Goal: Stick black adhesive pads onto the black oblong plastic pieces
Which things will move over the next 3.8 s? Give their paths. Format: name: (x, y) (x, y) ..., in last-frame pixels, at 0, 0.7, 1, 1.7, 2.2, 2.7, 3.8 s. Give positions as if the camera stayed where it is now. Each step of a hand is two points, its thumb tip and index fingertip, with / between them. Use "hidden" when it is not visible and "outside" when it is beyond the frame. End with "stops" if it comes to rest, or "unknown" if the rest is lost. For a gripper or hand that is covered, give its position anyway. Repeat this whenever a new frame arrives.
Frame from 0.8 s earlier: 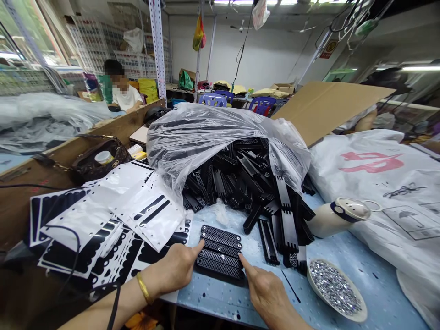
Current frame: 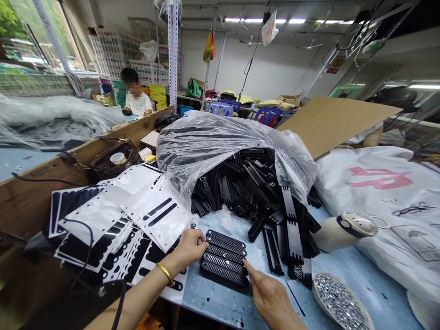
left hand: (206, 243)/(204, 247) (206, 247)/(208, 249) (207, 247)/(209, 249) (206, 247)/(210, 250) (207, 246)/(208, 247) (205, 246)/(206, 247) (213, 259)/(212, 267)
right hand: (255, 276)/(241, 262) (253, 275)/(241, 261) (253, 275)/(240, 261) (252, 275)/(240, 261) (251, 274)/(240, 261) (252, 272)/(241, 260) (242, 271)/(235, 273)

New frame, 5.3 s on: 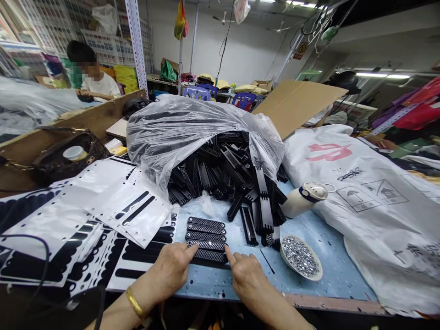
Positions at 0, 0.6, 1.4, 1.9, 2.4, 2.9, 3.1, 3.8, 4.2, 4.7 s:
left hand: (181, 257)/(197, 249) (182, 257)/(197, 247) (183, 257)/(198, 249) (180, 260)/(196, 251) (180, 259)/(195, 243) (177, 253)/(192, 242) (171, 260)/(190, 242) (191, 254)/(189, 255) (191, 252)/(189, 252) (190, 252)/(189, 251)
right hand: (240, 271)/(222, 248) (234, 255)/(221, 246) (237, 263)/(222, 247) (240, 270)/(223, 247) (240, 269)/(224, 247) (239, 269)/(223, 246) (239, 268)/(223, 247) (213, 241)/(209, 246) (236, 248)/(231, 252) (231, 255)/(224, 251)

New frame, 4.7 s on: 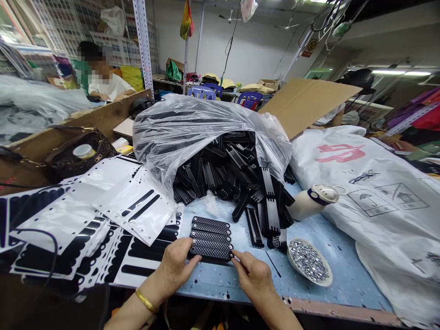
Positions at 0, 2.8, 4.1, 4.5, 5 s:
left hand: (195, 252)/(194, 250) (190, 256)/(191, 250) (185, 254)/(194, 239) (185, 260)/(197, 248) (181, 266)/(198, 248)
right hand: (236, 257)/(229, 252) (206, 244)/(204, 249) (238, 258)/(229, 248) (237, 269)/(225, 252) (235, 270)/(222, 254)

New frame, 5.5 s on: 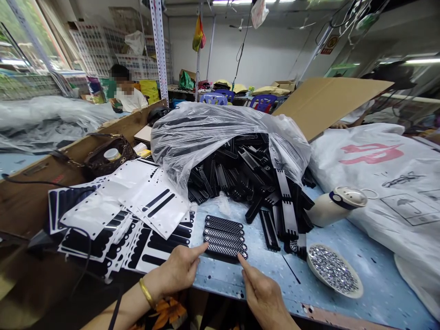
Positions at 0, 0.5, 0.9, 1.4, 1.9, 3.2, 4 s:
white pad backing sheet: (157, 203) (157, 203) (157, 203) (157, 203) (157, 203) (158, 207) (154, 241)
black adhesive pad: (161, 204) (161, 204) (161, 204) (161, 204) (161, 204) (161, 204) (157, 237)
left hand: (195, 259)/(209, 243) (195, 255)/(210, 245) (193, 255)/(210, 245) (191, 248)/(209, 244) (194, 259)/(208, 251) (156, 232)/(168, 221) (147, 247)/(151, 250)
right hand: (248, 272)/(234, 253) (249, 272)/(234, 253) (248, 272)/(234, 253) (249, 272)/(234, 253) (248, 270)/(235, 254) (189, 237)/(177, 224) (182, 252)/(170, 251)

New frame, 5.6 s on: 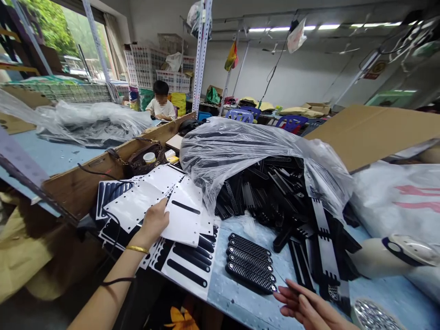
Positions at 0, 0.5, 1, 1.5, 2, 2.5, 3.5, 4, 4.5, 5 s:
black oblong plastic piece: (250, 280) (250, 280) (250, 280) (250, 280) (250, 280) (249, 290) stops
white pad backing sheet: (184, 216) (186, 231) stops
black adhesive pad: hidden (247, 327) (241, 319) (247, 311) (289, 306) (259, 291) (247, 279) (247, 280) (249, 281) (250, 283)
left hand: (165, 211)/(170, 202) (230, 306)/(221, 314) (226, 298)/(220, 312) (231, 287)/(229, 303) (223, 275)/(224, 268) (225, 276)/(230, 271) (227, 276)/(231, 270) (227, 277)/(231, 271) (231, 269)/(232, 273) (232, 269)/(230, 274)

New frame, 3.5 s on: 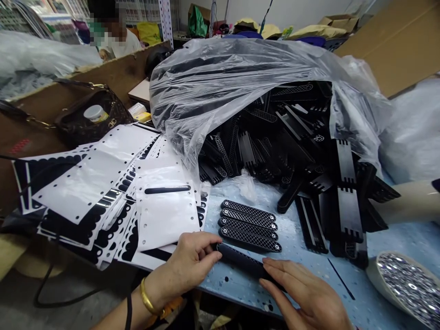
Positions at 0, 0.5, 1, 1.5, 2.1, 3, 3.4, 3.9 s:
black oblong plastic piece: (246, 266) (246, 264) (248, 265) (250, 266) (255, 268) (257, 273) (249, 273) (255, 280)
black adhesive pad: (245, 260) (245, 260) (253, 261) (258, 262) (266, 265) (267, 273) (255, 279) (261, 288)
left hand: (218, 253)/(224, 243) (218, 254)/(224, 244) (224, 245)/(225, 248) (224, 246)/(223, 248) (224, 244)/(224, 247) (225, 247)/(223, 250) (233, 246)/(225, 250) (231, 244)/(226, 249)
right hand: (270, 275)/(258, 268) (267, 272)/(255, 267) (269, 271)/(255, 266) (267, 270)/(256, 265) (265, 274)/(257, 264) (325, 284)/(313, 274) (265, 259)/(264, 270) (278, 270)/(268, 264)

